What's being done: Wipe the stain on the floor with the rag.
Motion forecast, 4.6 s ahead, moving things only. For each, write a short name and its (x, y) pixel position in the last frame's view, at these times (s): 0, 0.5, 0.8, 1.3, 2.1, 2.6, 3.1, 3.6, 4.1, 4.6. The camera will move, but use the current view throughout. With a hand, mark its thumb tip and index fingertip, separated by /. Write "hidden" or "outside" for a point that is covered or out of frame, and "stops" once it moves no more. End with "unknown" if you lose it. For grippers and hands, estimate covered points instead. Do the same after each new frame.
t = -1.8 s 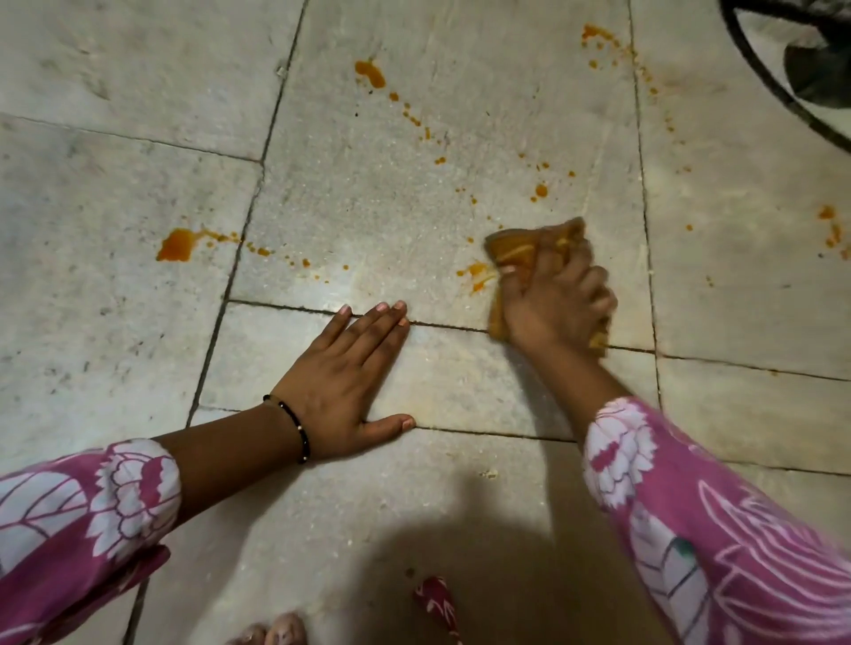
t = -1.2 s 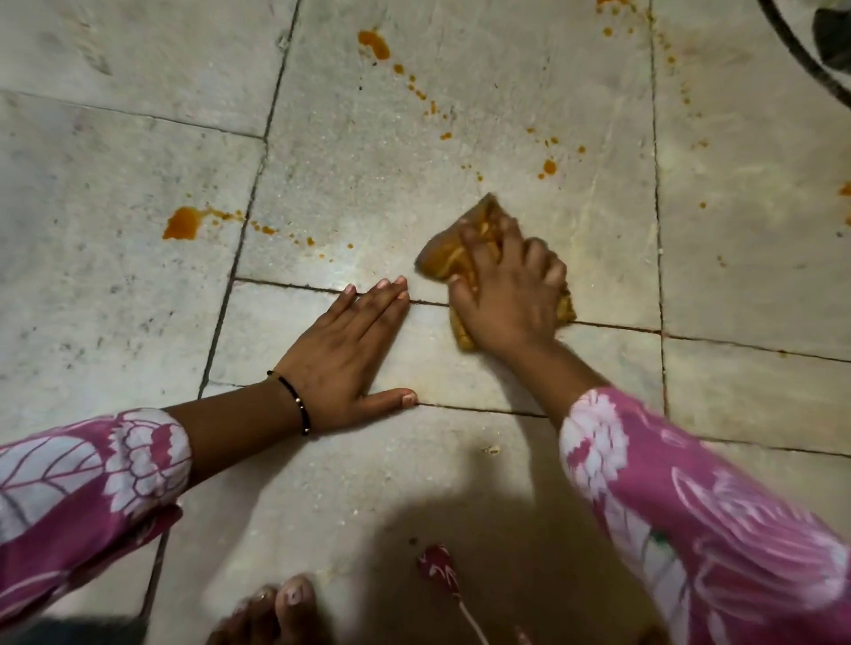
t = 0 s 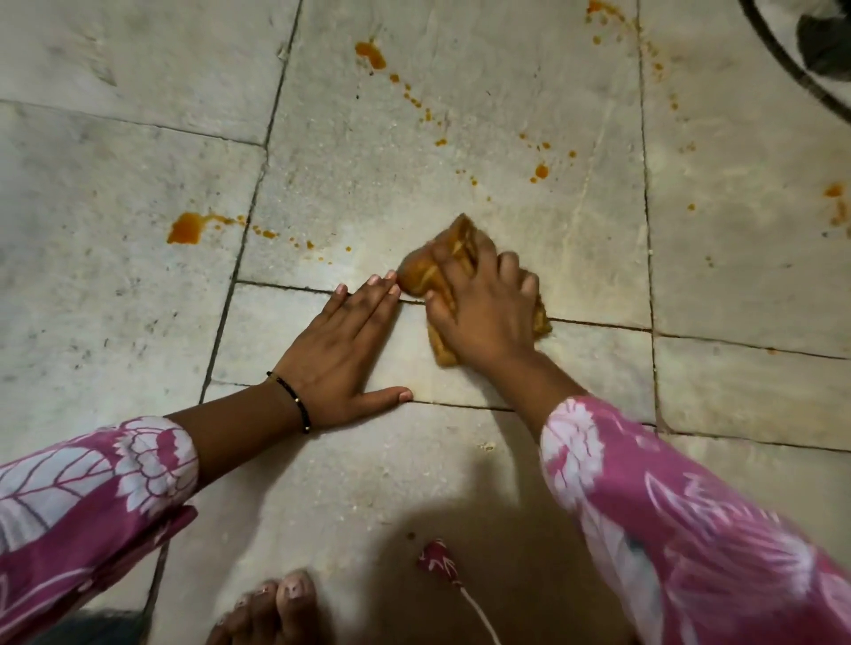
mustard-brown rag: (472, 289) (559, 278) (598, 373) (589, 375) (585, 318) (561, 341) (479, 349) (417, 312) (361, 274) (336, 251)
left hand: (413, 388)/(394, 287) (414, 389)/(398, 291) (414, 388)/(398, 294) (413, 387)/(399, 295) (418, 376)/(388, 277) (395, 380)/(340, 281) (276, 355)/(218, 287) (278, 362)/(234, 293) stops
right hand: (432, 293)/(439, 244) (522, 268)/(551, 230) (574, 363)/(584, 316) (552, 382)/(552, 330) (544, 300)/(572, 261) (519, 333)/(534, 291) (440, 381)/(433, 333) (379, 343)/(369, 297) (320, 311)/(304, 261) (290, 280)/(275, 230)

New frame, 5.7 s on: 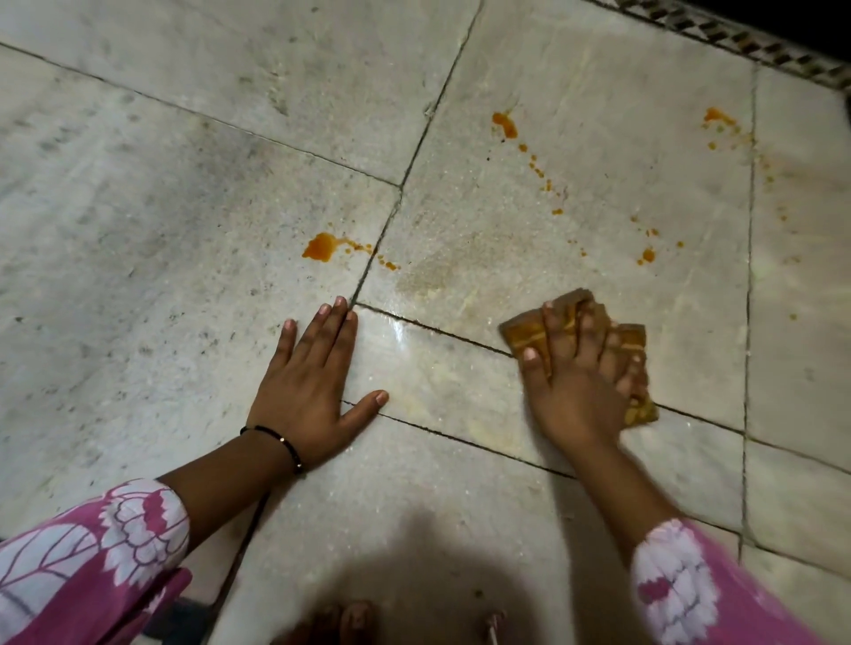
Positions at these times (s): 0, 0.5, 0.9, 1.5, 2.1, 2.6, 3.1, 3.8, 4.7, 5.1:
mustard-brown rag: (578, 359) (482, 285) (304, 249) (357, 235) (435, 263) (436, 336) (503, 374) (643, 381) (794, 360) (847, 443)
left hand: (383, 386)/(350, 311) (327, 354)/(259, 284) (278, 327)/(230, 277) (316, 343)/(269, 290) (322, 346)/(275, 288) (323, 349)/(274, 288) (459, 338)/(431, 262) (481, 360)/(455, 271) (645, 397)/(622, 328) (728, 405)/(697, 334)
right hand: (528, 348)/(552, 303) (440, 294)/(442, 249) (262, 278)/(238, 240) (312, 252)/(302, 211) (390, 280)/(395, 232) (384, 355)/(393, 307) (443, 395)/(453, 330) (646, 419)/(622, 354) (744, 359)/(788, 314) (796, 446)/(837, 405)

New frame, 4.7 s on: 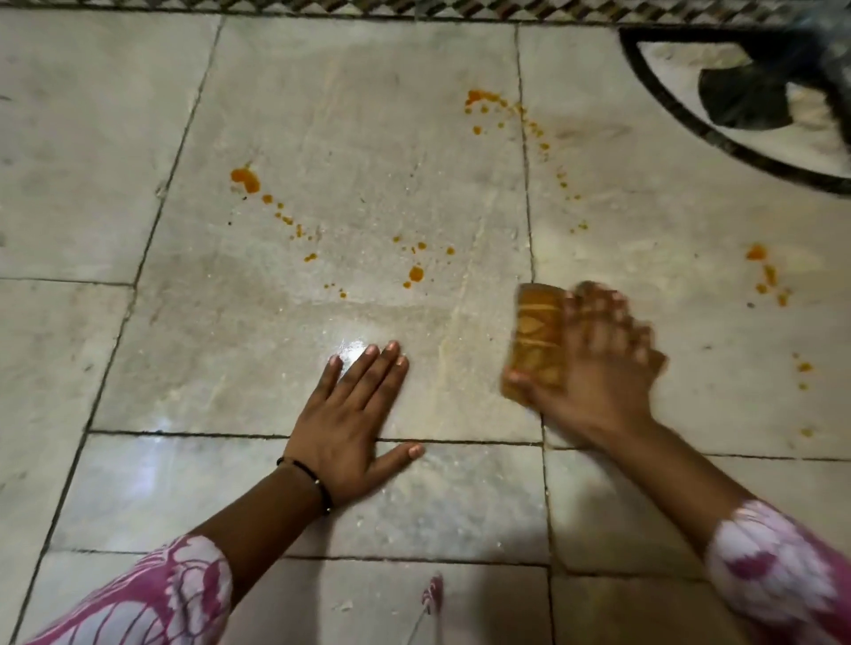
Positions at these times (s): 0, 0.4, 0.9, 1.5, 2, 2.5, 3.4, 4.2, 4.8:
mustard-brown rag: (574, 348) (648, 424) (592, 391) (613, 442) (596, 447) (613, 421) (668, 506) (801, 446) (787, 365)
left hand: (422, 438)/(402, 362) (501, 426)/(474, 347) (513, 426)/(482, 349) (513, 426)/(484, 348) (515, 425)/(483, 349) (513, 424)/(484, 348) (513, 423)/(484, 347) (621, 447)/(605, 362) (617, 446)/(600, 369)
right hand: (513, 366)/(572, 294) (593, 446)/(642, 379) (546, 426)/(567, 355) (564, 480)/(584, 411) (548, 479)/(571, 409) (564, 449)/(588, 383) (623, 536)/(631, 464) (742, 409)/(814, 397) (714, 356)/(772, 318)

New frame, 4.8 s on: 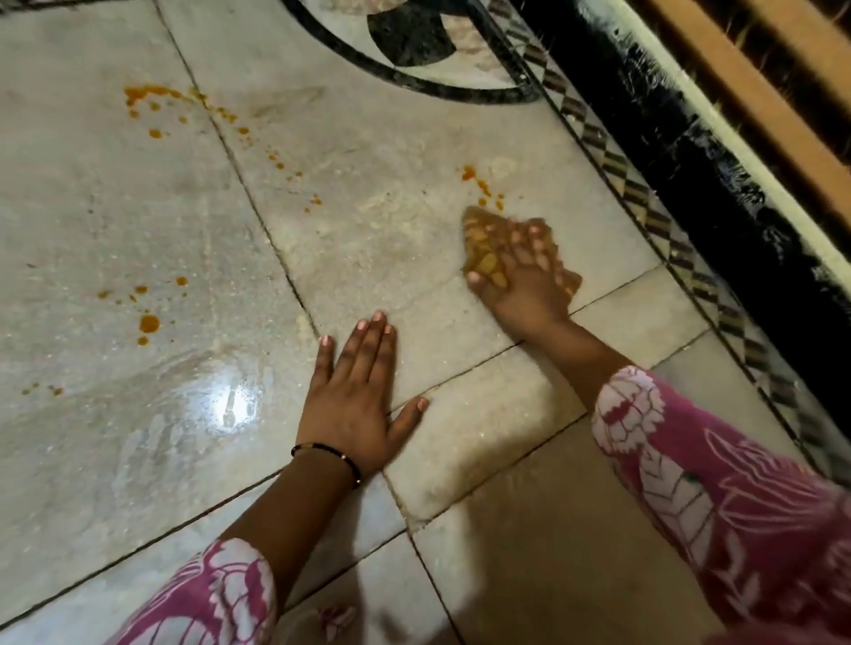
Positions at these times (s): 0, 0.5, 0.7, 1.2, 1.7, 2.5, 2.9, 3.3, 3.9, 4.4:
mustard-brown rag: (517, 258) (530, 269) (464, 338) (469, 304) (476, 274) (327, 410) (297, 373) (430, 306) (475, 293) (519, 191)
left hand: (421, 391)/(386, 329) (421, 389)/(386, 326) (421, 389)/(387, 329) (420, 391)/(386, 329) (420, 391)/(380, 325) (270, 477)/(186, 432) (272, 478)/(188, 434) (274, 479)/(186, 432) (391, 329)/(347, 259) (385, 314)/(348, 257)
right hand: (469, 274)/(495, 224) (488, 294)/(506, 235) (439, 389)/(430, 316) (431, 331)/(443, 273) (433, 299)/(447, 249) (324, 473)/(283, 413) (274, 435)/(250, 368) (390, 339)/(395, 278) (433, 321)/(444, 260) (475, 183)/(508, 155)

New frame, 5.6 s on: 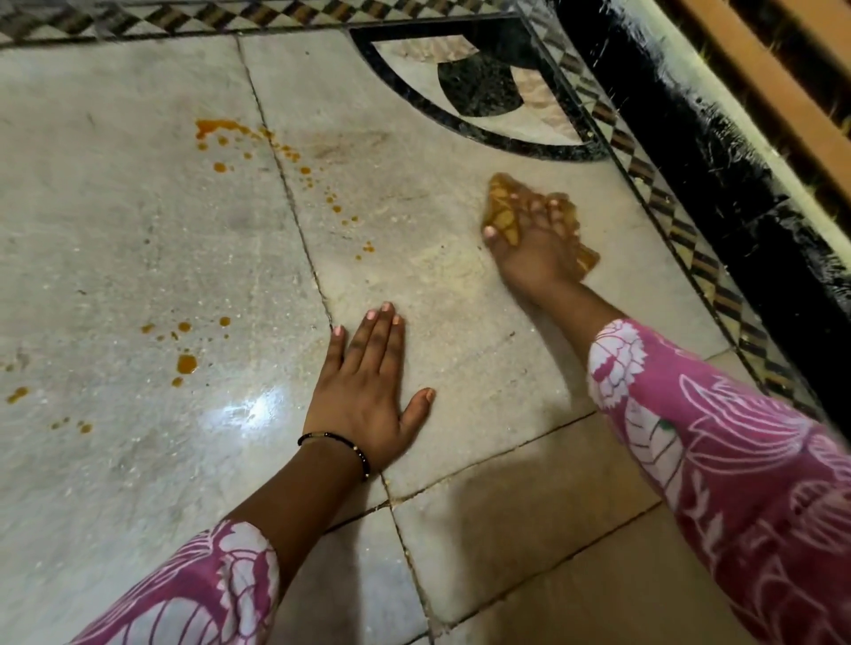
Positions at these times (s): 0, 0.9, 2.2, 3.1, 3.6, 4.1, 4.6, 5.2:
mustard-brown rag: (536, 227) (556, 305) (571, 244) (365, 418) (337, 394) (212, 368) (203, 379) (286, 390)
left hand: (427, 381)/(394, 316) (428, 379)/(394, 313) (428, 379)/(392, 314) (246, 447)/(176, 394) (176, 498)/(85, 453) (179, 494)/(94, 456) (178, 494)/(94, 456) (176, 502)/(92, 453)
right hand: (489, 227)/(521, 195) (519, 321)/(541, 276) (524, 241)/(560, 208) (321, 484)/(319, 413) (329, 461)/(298, 402) (190, 442)/(151, 361) (179, 451)/(138, 367) (278, 471)/(235, 382)

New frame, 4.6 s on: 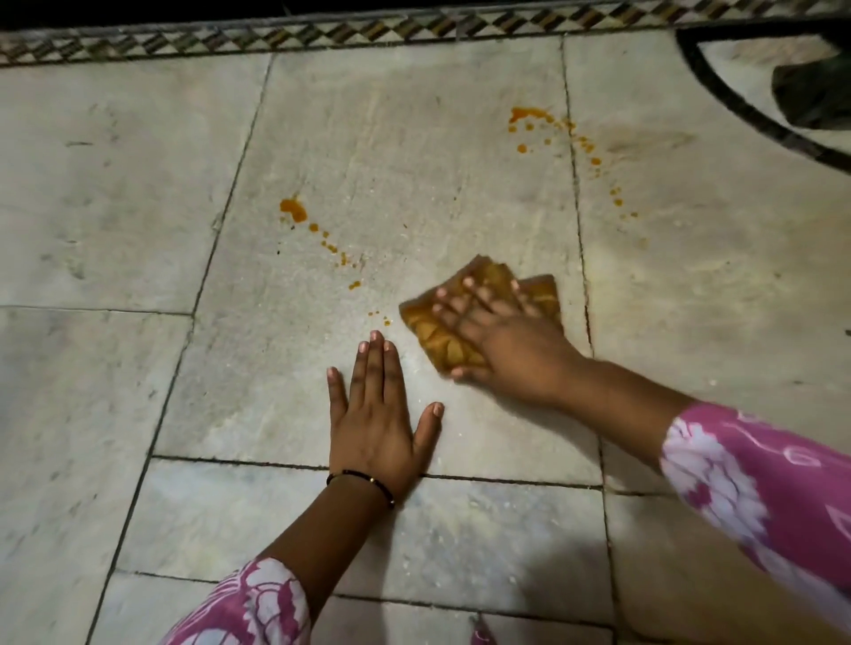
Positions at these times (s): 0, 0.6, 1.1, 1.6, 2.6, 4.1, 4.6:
mustard-brown rag: (477, 315) (550, 347) (564, 391) (423, 297) (352, 294) (454, 342) (338, 310)
left hand: (435, 396)/(386, 345) (435, 401)/(388, 341) (185, 448)/(242, 336) (295, 370)/(285, 313) stops
right hand: (445, 364)/(436, 290) (524, 411)/(506, 325) (554, 463)/(515, 379) (386, 331)/(397, 268) (314, 323)/(321, 260) (405, 369)/(437, 312) (299, 350)/(304, 291)

